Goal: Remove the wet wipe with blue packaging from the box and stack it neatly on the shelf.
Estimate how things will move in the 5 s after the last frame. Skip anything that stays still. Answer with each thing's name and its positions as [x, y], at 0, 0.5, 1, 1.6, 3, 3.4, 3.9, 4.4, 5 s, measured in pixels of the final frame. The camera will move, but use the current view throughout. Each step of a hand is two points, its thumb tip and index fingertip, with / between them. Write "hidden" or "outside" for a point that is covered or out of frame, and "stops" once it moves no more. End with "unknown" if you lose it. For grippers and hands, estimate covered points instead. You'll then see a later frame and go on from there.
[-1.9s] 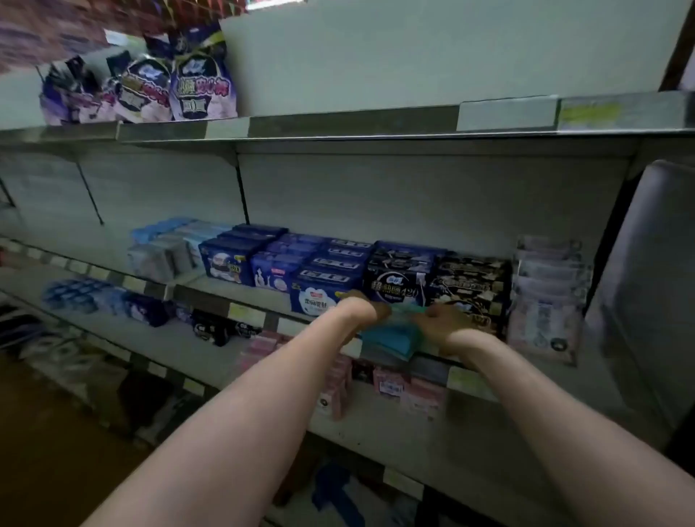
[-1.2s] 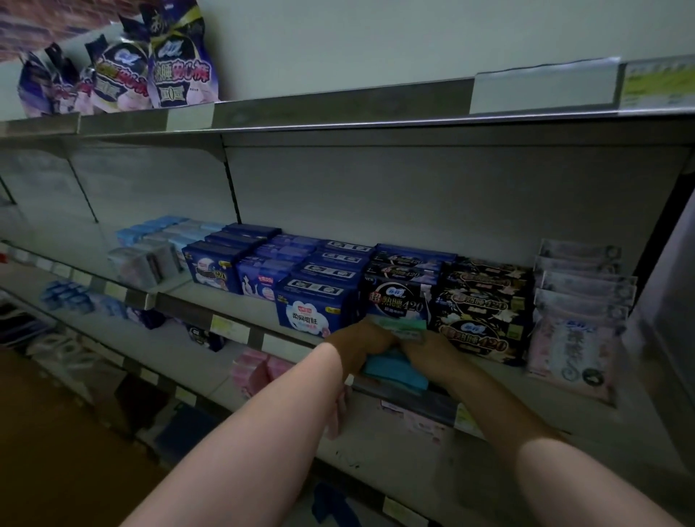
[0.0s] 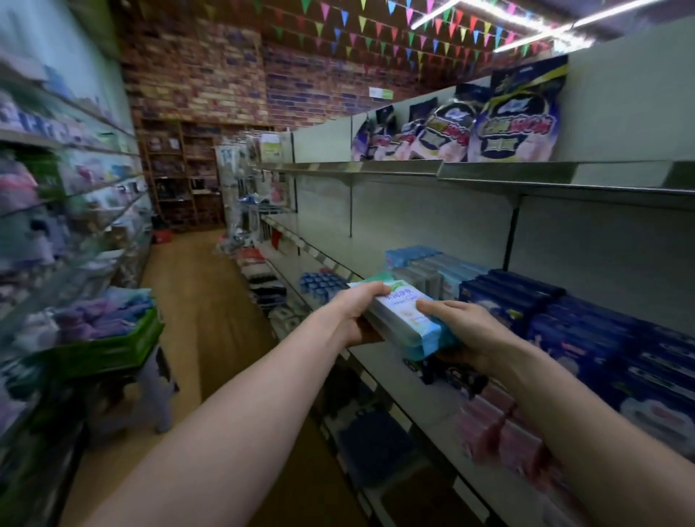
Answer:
blue-green wet wipe packs (first pair): [405, 316] [279, 264] [255, 229] [233, 203] [239, 172] [243, 165] [253, 157] [266, 154] [274, 157]
left hand: [395, 297]/[390, 304] [272, 254]/[272, 263] [247, 223]/[245, 227] [228, 198]/[224, 200] [236, 168]/[238, 171] [240, 163]/[243, 166] [252, 154]/[253, 157] [264, 151]/[266, 155] [274, 154]/[277, 157]
right hand: [411, 304]/[414, 310] [280, 252]/[288, 256] [255, 221]/[262, 225] [233, 197]/[239, 201] [238, 167]/[244, 169] [241, 161]/[247, 163] [252, 152]/[257, 154] [265, 150]/[272, 152] [272, 153]/[278, 155]

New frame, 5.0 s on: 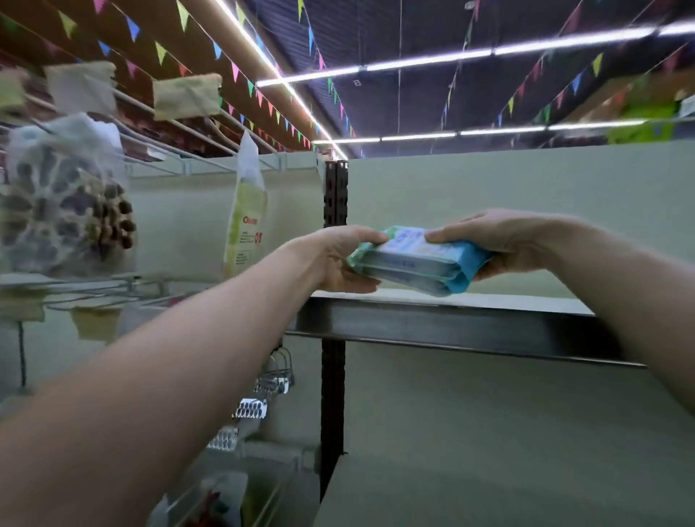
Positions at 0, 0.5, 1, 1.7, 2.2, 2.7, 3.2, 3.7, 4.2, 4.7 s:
blue-green wet wipe packs (first pair): [418, 261] [422, 269] [428, 281] [408, 275] [389, 274] [390, 273] [390, 274] [392, 276] hidden hidden
left hand: [390, 244]/[375, 257] [397, 262]/[381, 269] [421, 259]/[400, 256] [372, 285]/[383, 276] [356, 276]/[361, 264] [357, 259]/[373, 265] [367, 269]/[371, 266] [381, 260]/[381, 247] [495, 274]/[487, 264] unknown
right hand: [421, 238]/[432, 250] [429, 251]/[439, 260] [453, 273]/[452, 274] [434, 285]/[418, 274] [415, 281]/[406, 275] [414, 260]/[412, 267] [423, 265]/[409, 268] [424, 263]/[418, 257] [539, 271]/[539, 265] unknown

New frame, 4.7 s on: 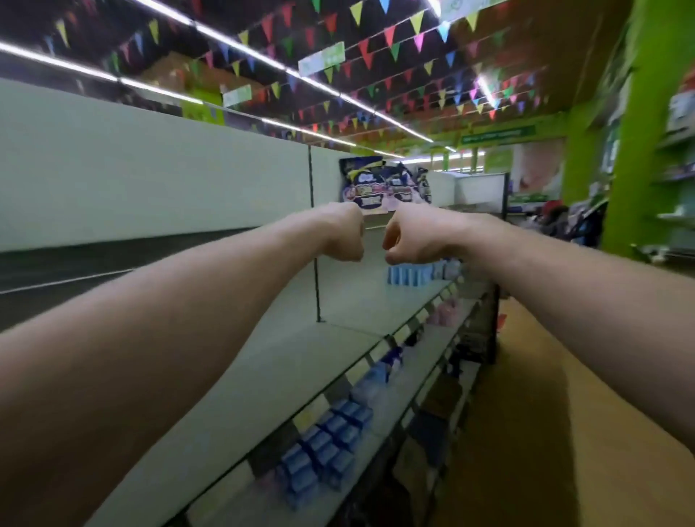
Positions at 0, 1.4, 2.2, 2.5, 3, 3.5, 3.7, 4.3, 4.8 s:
left hand: [359, 249]/[357, 237] outside outside outside outside outside outside outside outside/[662, 377]
right hand: [386, 254]/[387, 250] outside outside outside outside outside outside outside outside

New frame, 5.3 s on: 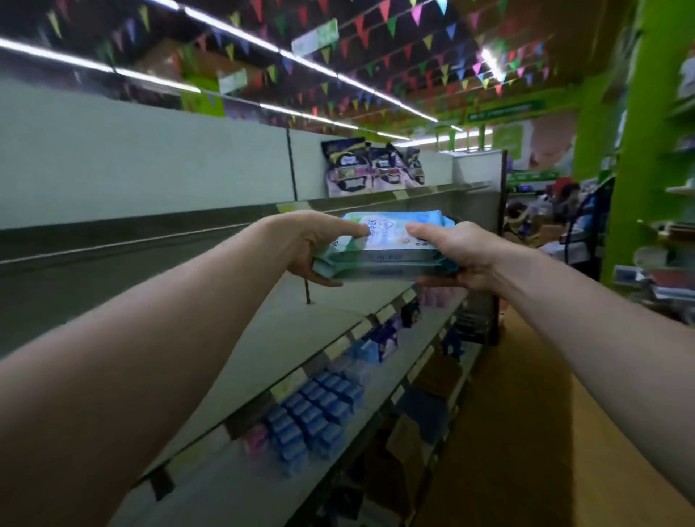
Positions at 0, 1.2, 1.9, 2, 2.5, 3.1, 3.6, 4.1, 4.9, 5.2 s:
blue-green wet wipe packs (second pair): [386, 246] [23, 159] outside outside outside outside outside outside outside outside
left hand: [374, 239]/[348, 246] [2, 152]/outside outside outside outside outside outside outside outside outside
right hand: [401, 226]/[419, 239] [46, 151]/[59, 159] outside outside outside outside outside outside outside outside

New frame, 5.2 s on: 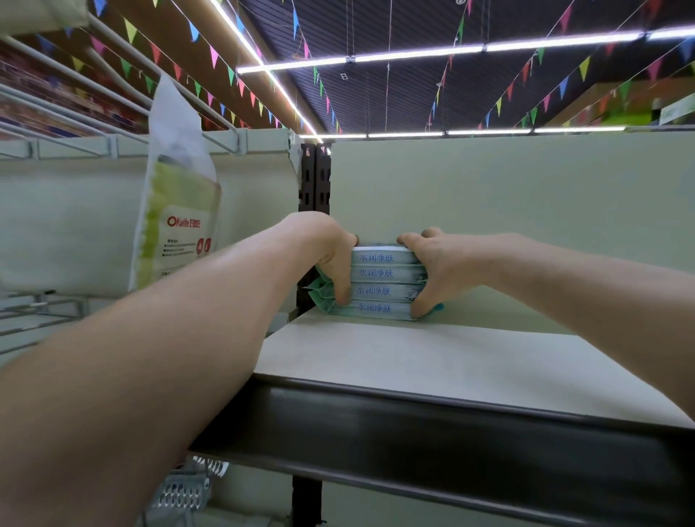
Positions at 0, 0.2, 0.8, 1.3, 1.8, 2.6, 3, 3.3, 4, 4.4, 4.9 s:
blue-green wet wipe packs (second pair): [376, 264] [392, 272] stops
left hand: [346, 307]/[352, 261] [351, 290]/[357, 252] [352, 284]/[354, 262] [386, 292]/[389, 242] [624, 330]/[607, 258] unknown
right hand: [407, 319]/[400, 255] [400, 292]/[390, 254] [402, 272]/[402, 259] [447, 286]/[437, 260] outside/[666, 280] unknown

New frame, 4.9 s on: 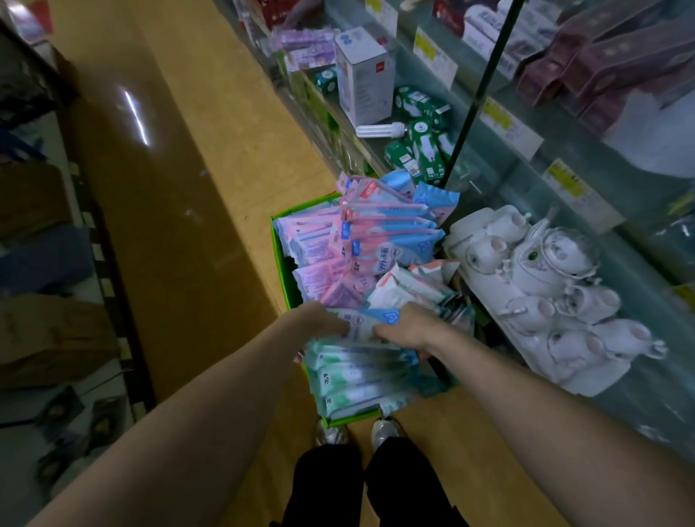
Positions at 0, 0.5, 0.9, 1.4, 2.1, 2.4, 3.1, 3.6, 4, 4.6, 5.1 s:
blue-green wet wipe packs (third pair): [355, 331] [354, 338] [349, 322] [323, 271] [228, 251] [21, 267] hidden hidden hidden hidden hidden
left hand: [348, 330]/[323, 325] [350, 326]/[324, 331] [341, 313]/[326, 327] [304, 255]/[302, 277] [205, 231]/[207, 255] outside/[18, 267] unknown
right hand: [371, 327]/[398, 319] [370, 323]/[407, 304] [364, 305]/[385, 285] [337, 246]/[361, 232] [233, 209]/[271, 181] [13, 208]/[91, 143] unknown

